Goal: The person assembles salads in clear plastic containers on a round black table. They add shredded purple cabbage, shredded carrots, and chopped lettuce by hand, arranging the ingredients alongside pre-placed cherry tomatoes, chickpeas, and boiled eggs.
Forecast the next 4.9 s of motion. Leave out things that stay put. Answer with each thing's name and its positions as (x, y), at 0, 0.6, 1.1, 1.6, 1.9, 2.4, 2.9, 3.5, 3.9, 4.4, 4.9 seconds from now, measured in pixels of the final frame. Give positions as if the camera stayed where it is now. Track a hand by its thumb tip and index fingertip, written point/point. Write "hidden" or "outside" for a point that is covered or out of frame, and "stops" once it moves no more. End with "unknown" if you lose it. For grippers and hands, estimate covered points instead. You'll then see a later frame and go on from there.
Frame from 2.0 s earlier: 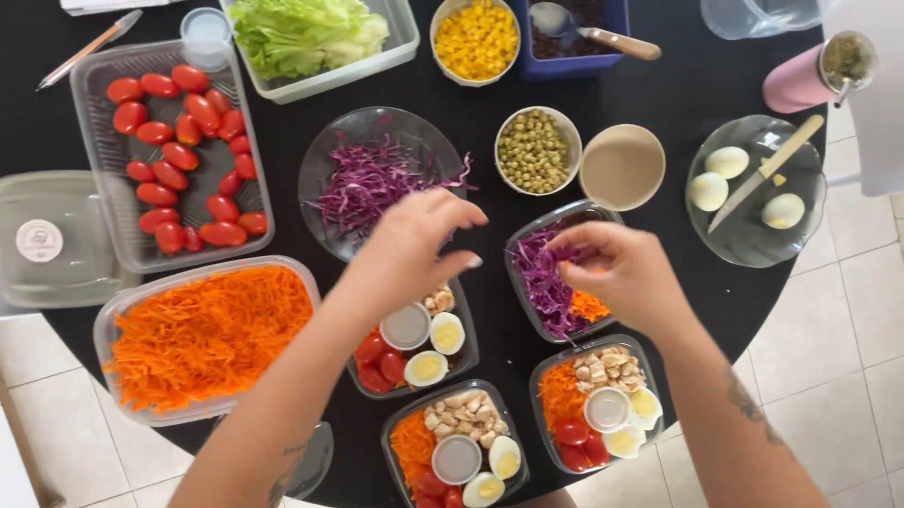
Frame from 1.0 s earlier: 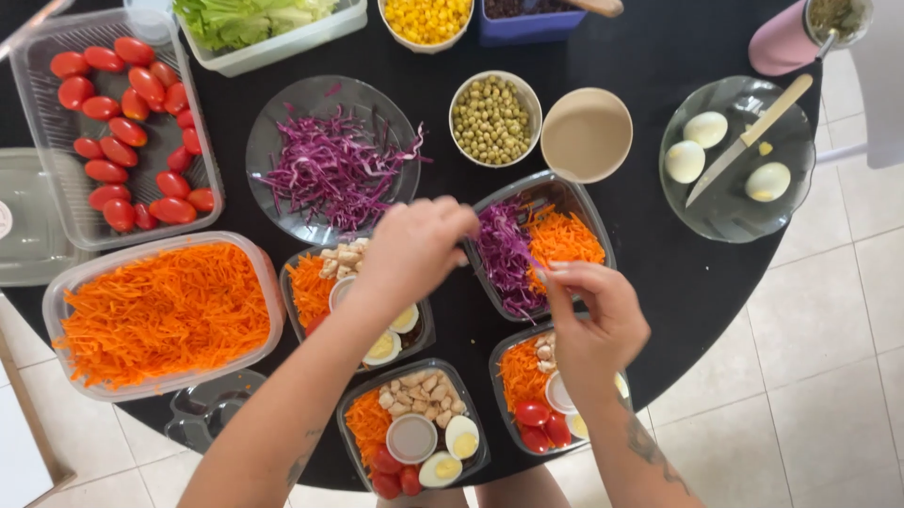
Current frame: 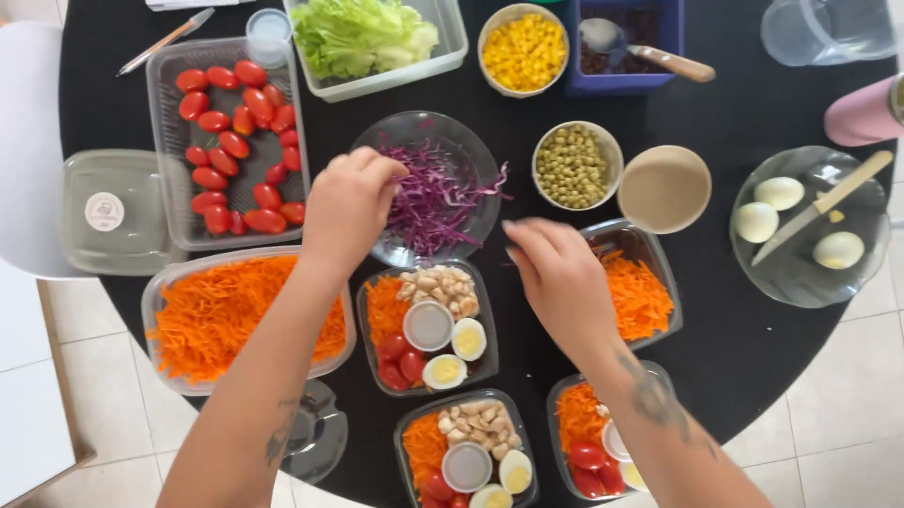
portion of shredded purple cabbage: (583, 283) (571, 283) (571, 283) (571, 283) (602, 313) (587, 296) (579, 294) (588, 316) (593, 310) (597, 318) (587, 294)
handful of purple cabbage shreds: hidden hidden (424, 197) (497, 234) (592, 261) (591, 266) hidden hidden hidden hidden hidden
left hand: (394, 191)/(400, 177) (395, 193)/(392, 181) (432, 221)/(425, 209) (480, 242)/(486, 226) (593, 301)/(599, 302) (569, 310)/(591, 292) (549, 300)/(559, 269) (566, 302)/(599, 282) (585, 274)/(592, 280) (580, 318)/(612, 308) (566, 310)/(554, 306)
right hand: (513, 247)/(502, 228) (483, 204)/(485, 188) (504, 182)/(507, 178) (595, 332)/(606, 318) (640, 343)/(652, 329) (590, 341)/(595, 320) (588, 353)/(590, 330) (644, 332)/(645, 316) (612, 360)/(610, 351) (665, 378)/(666, 362) (596, 346)/(602, 324)

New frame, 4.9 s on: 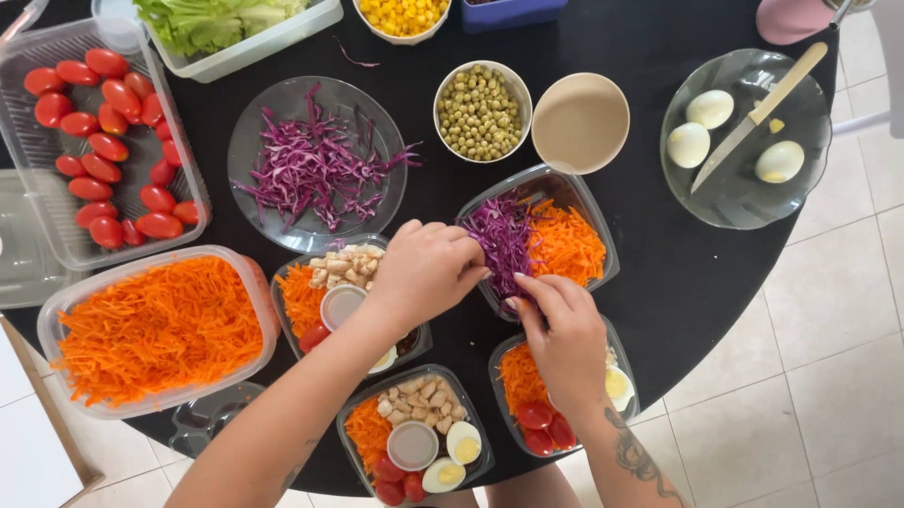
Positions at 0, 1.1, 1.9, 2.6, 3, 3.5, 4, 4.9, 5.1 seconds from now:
portion of shredded purple cabbage: (503, 247) (508, 247) (510, 270) (510, 270) (513, 282) (511, 278) (522, 289) (505, 252) (506, 244)
portion of shredded carrot: (566, 244) (566, 244) (566, 244) (566, 244) (544, 270) (548, 273) (569, 263) (568, 250) (568, 250)
left hand: (485, 267)/(472, 265) (490, 245)/(479, 236) (475, 267)/(517, 226) (469, 308)/(522, 227) (503, 304)/(524, 230) (493, 316)/(526, 239) (532, 282)/(529, 245) (465, 263)/(462, 239) (483, 274)/(483, 251)
right hand: (516, 301)/(519, 276) (511, 304)/(520, 284) (524, 316)/(544, 292) (569, 324)/(588, 263) (563, 326)/(539, 229) (566, 314)/(546, 250) (615, 288)/(585, 240) (544, 320)/(541, 305) (518, 315)/(517, 301)

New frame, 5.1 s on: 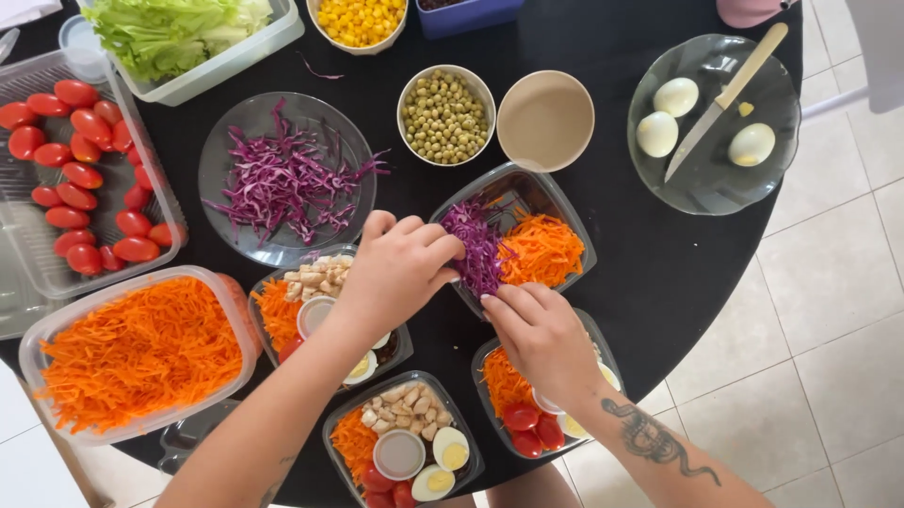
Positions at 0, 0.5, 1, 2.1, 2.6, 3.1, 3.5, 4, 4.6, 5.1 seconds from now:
portion of shredded purple cabbage: (475, 247) (464, 255) (464, 255) (467, 250) (466, 235) (481, 242) (470, 233) (468, 229) (472, 239) (463, 247)
left hand: (454, 278)/(451, 255) (401, 231)/(398, 226) (382, 229)/(382, 233) (441, 220)/(445, 217) (489, 283)/(484, 290) (490, 269)/(477, 265) (489, 284)/(480, 278) (518, 292)/(507, 270) (477, 290)/(477, 271) (440, 240)/(445, 225)
right hand: (490, 317)/(488, 304) (523, 296)/(510, 284) (539, 276)/(522, 265) (505, 200)/(514, 198) (569, 274)/(587, 267) (517, 309)/(516, 295) (519, 296)/(514, 286) (531, 278)/(527, 275) (523, 305)/(513, 302) (501, 305)/(492, 293)

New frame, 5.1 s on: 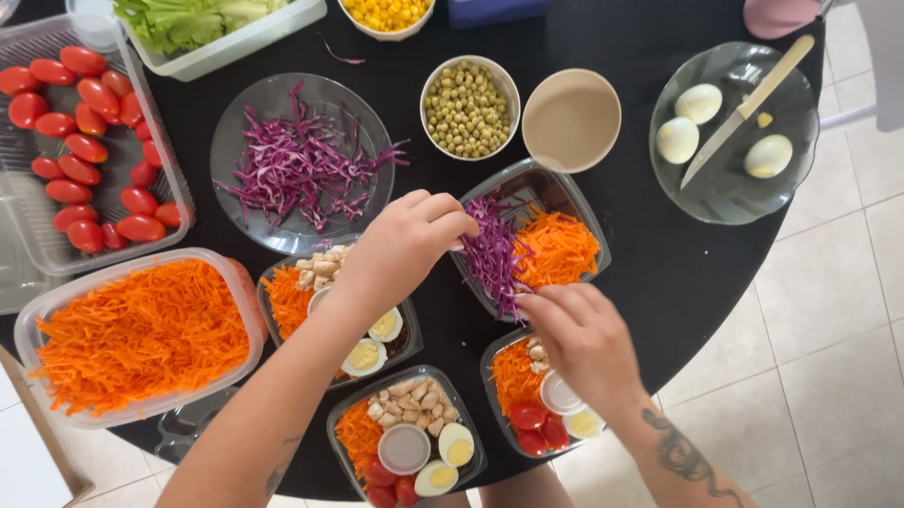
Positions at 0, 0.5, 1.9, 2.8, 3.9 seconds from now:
portion of shredded purple cabbage: (492, 254) (492, 257) (495, 279) (493, 280) (499, 269)
short piece of purple cabbage: hidden hidden hidden (577, 269) (629, 185)
left hand: (469, 245)/(475, 230) (481, 283)/(482, 269) (466, 262)/(475, 240) (447, 264)/(475, 246) (494, 300)/(481, 289)
right hand: (526, 314)/(518, 301) (513, 272)/(506, 253) (528, 249)/(511, 237) (589, 271)/(595, 260) (523, 341)/(505, 330)

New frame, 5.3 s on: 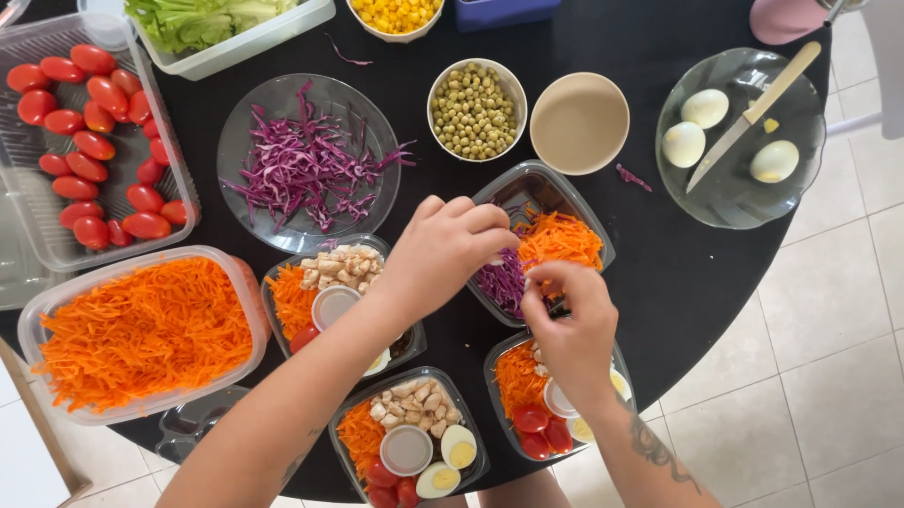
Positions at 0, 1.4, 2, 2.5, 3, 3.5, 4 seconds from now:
left hand: (509, 259)/(508, 244) (481, 251)/(485, 250) (485, 261)/(500, 237) (453, 261)/(462, 239) (415, 259)/(403, 271) (217, 172)/(207, 158) (242, 206)/(244, 197)
right hand: (532, 287)/(533, 277) (508, 311)/(522, 285) (477, 309)/(508, 243) (541, 285)/(539, 273) (508, 278)/(513, 280) (316, 161)/(292, 145) (351, 188)/(334, 166)

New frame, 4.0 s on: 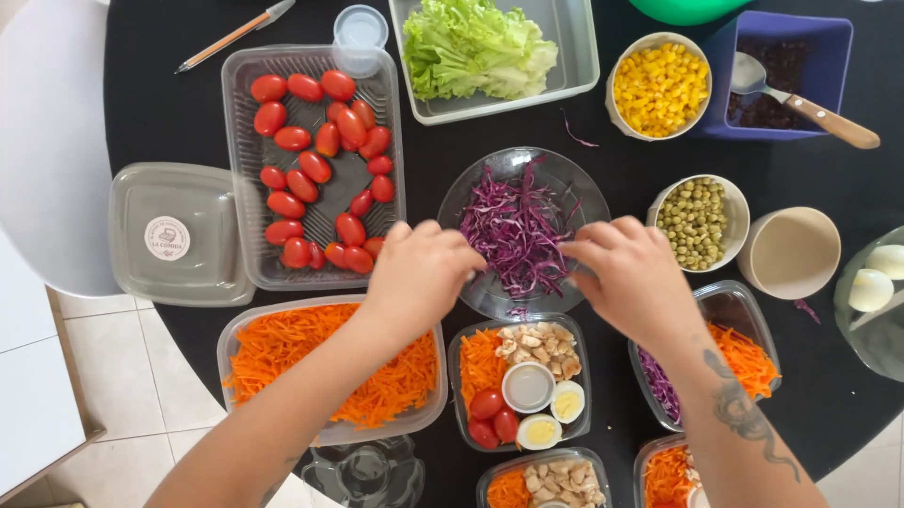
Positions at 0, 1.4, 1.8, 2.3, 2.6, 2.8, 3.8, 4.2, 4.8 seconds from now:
pinch of purple cabbage shreds: hidden (499, 218) (681, 306) (855, 395) (759, 390) (708, 371) hidden hidden hidden
long purple cabbage strand: hidden hidden hidden hidden (748, 403) (741, 395) (714, 333) (589, 179) (589, 179)
left hand: (467, 274)/(472, 266) (511, 225)/(504, 217) (689, 301)/(699, 311) (834, 395)/(857, 389) (763, 402)/(762, 386) (697, 385)/(702, 377) (594, 346)/(595, 341) (482, 272)/(486, 250) (479, 252)/(482, 239)
right hand: (578, 280)/(568, 257) (699, 286)/(701, 266) (883, 393)/(901, 375) (841, 453)/(863, 435) (777, 451)/(776, 434) (785, 458)/(784, 439) (774, 372)/(785, 362) (573, 256)/(569, 246) (527, 263)/(531, 249)

